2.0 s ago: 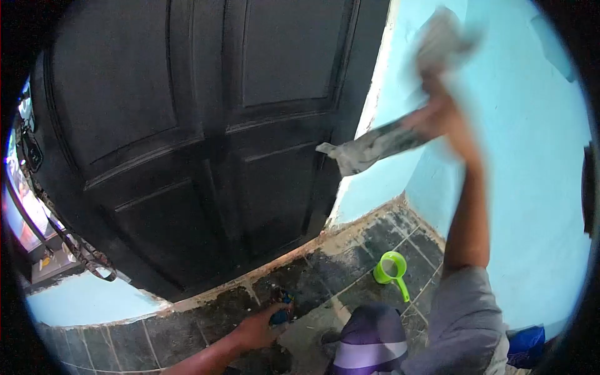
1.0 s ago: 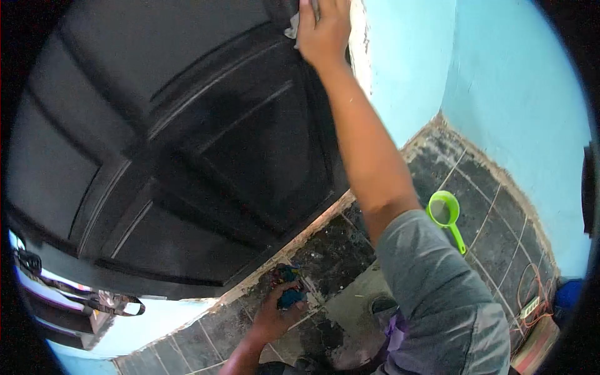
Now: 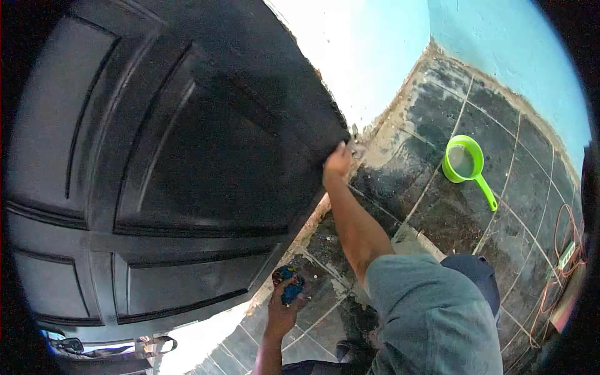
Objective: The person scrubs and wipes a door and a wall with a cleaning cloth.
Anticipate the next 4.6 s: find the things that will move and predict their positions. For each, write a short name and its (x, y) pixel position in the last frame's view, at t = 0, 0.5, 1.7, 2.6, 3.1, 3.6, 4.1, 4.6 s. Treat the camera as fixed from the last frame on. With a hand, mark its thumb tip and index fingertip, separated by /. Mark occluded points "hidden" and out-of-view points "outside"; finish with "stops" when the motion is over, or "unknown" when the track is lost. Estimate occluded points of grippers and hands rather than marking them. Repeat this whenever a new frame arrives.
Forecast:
gray cleaning cloth: (353, 153) (355, 149) (297, 228) (304, 211) (306, 208) (295, 204) (211, 141) (194, 107)
blue multicolored patterned cloth: (289, 285) (290, 279) (273, 318) (253, 342) (259, 330) (259, 326) (262, 327) (269, 324)
left hand: (302, 295)/(293, 280) (302, 289)/(294, 275) (284, 330)/(276, 316) (264, 352)/(256, 339) (269, 340)/(262, 327) (269, 336)/(262, 322) (273, 338)/(266, 324) (280, 335)/(272, 322)
right hand: (338, 142)/(346, 136) (342, 153)/(349, 147) (294, 230)/(295, 222) (301, 216)/(304, 207) (296, 199)/(302, 187) (288, 200)/(291, 193) (213, 149)/(227, 121) (197, 110)/(205, 80)

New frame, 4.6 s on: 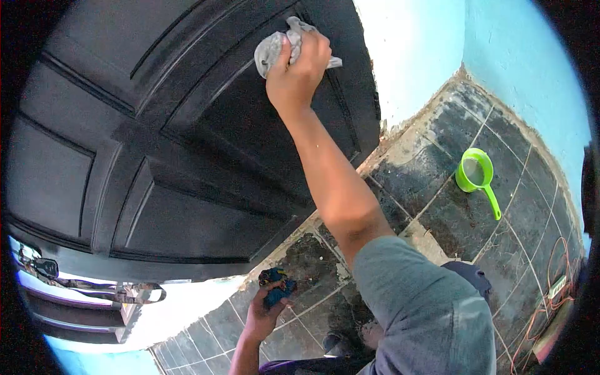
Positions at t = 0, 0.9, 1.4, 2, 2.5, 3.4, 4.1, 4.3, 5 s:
gray cleaning cloth: (286, 47) (279, 168) (184, 207) (234, 239) (273, 240) (305, 216) (359, 156) (356, 161) (376, 126)
blue multicolored patterned cloth: (277, 287) (267, 292) (260, 322) (253, 329) (251, 315) (282, 294) (304, 267) (308, 260) (312, 258)
left hand: (286, 300)/(280, 285) (281, 307)/(272, 289) (275, 342)/(267, 321) (266, 350)/(263, 329) (263, 333)/(259, 315) (294, 314)/(289, 295) (315, 286)/(309, 268) (319, 279)/(313, 261) (320, 275)/(314, 259)
right hand: (288, 50)/(303, 31) (272, 186)/(269, 170) (195, 229)/(185, 217) (242, 250)/(233, 247) (283, 245)/(276, 243) (309, 220)/(306, 213) (349, 141)/(348, 141) (350, 155)/(350, 156) (381, 125)/(383, 121)

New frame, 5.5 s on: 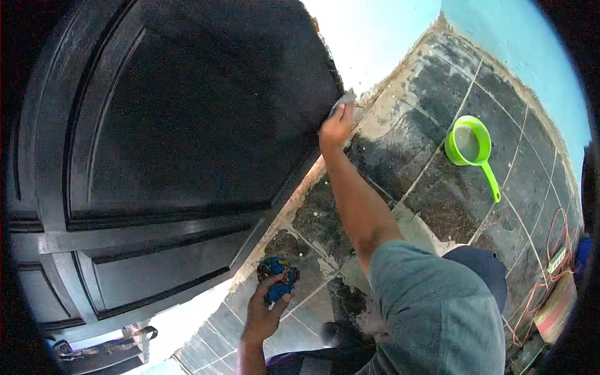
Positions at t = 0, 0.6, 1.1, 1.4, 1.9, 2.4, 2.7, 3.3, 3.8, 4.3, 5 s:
gray cleaning cloth: (345, 104) (308, 168) (317, 157) (299, 192) (311, 162) (302, 169) (297, 180) (298, 174) (278, 198) (279, 197) (303, 124)
blue multicolored patterned cloth: (277, 280) (254, 298) (242, 323) (245, 323) (242, 330) (242, 323) (247, 318) (245, 322) (253, 322) (254, 328) (256, 317)
left hand: (291, 296)/(280, 277) (267, 313)/(258, 297) (254, 337)/(245, 321) (255, 338)/(246, 322) (254, 344)/(245, 328) (255, 338)/(244, 321) (259, 334)/(250, 317) (258, 339)/(248, 322) (264, 339)/(254, 321) (263, 344)/(253, 327) (267, 333)/(257, 316)
right hand: (342, 107)/(347, 100) (312, 159)/(317, 156) (312, 157)/(319, 155) (300, 180)/(300, 179) (307, 163)/(311, 159) (296, 166)/(300, 165) (298, 169)/(298, 168) (295, 174)/(294, 174) (275, 184)/(278, 181) (286, 174)/(289, 173) (305, 136)/(304, 126)

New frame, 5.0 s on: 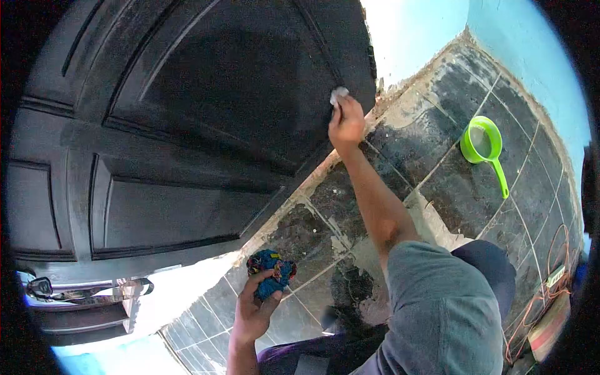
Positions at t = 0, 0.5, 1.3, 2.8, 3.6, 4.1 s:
gray cleaning cloth: (339, 97) (337, 96) (341, 102) (315, 55) (306, 48) (344, 121)
blue multicolored patterned cloth: (271, 273) (275, 271) (272, 262) (279, 260) (272, 266) (273, 271)
left hand: (280, 292)/(271, 272) (285, 292)/(275, 271) (284, 281)/(275, 261) (287, 277)/(280, 259) (284, 283)/(275, 263) (284, 286)/(275, 268)
right hand: (340, 109)/(341, 100) (335, 97)/(339, 95) (343, 106)/(342, 99) (318, 52)/(317, 50) (297, 78)/(298, 41) (329, 135)/(345, 114)

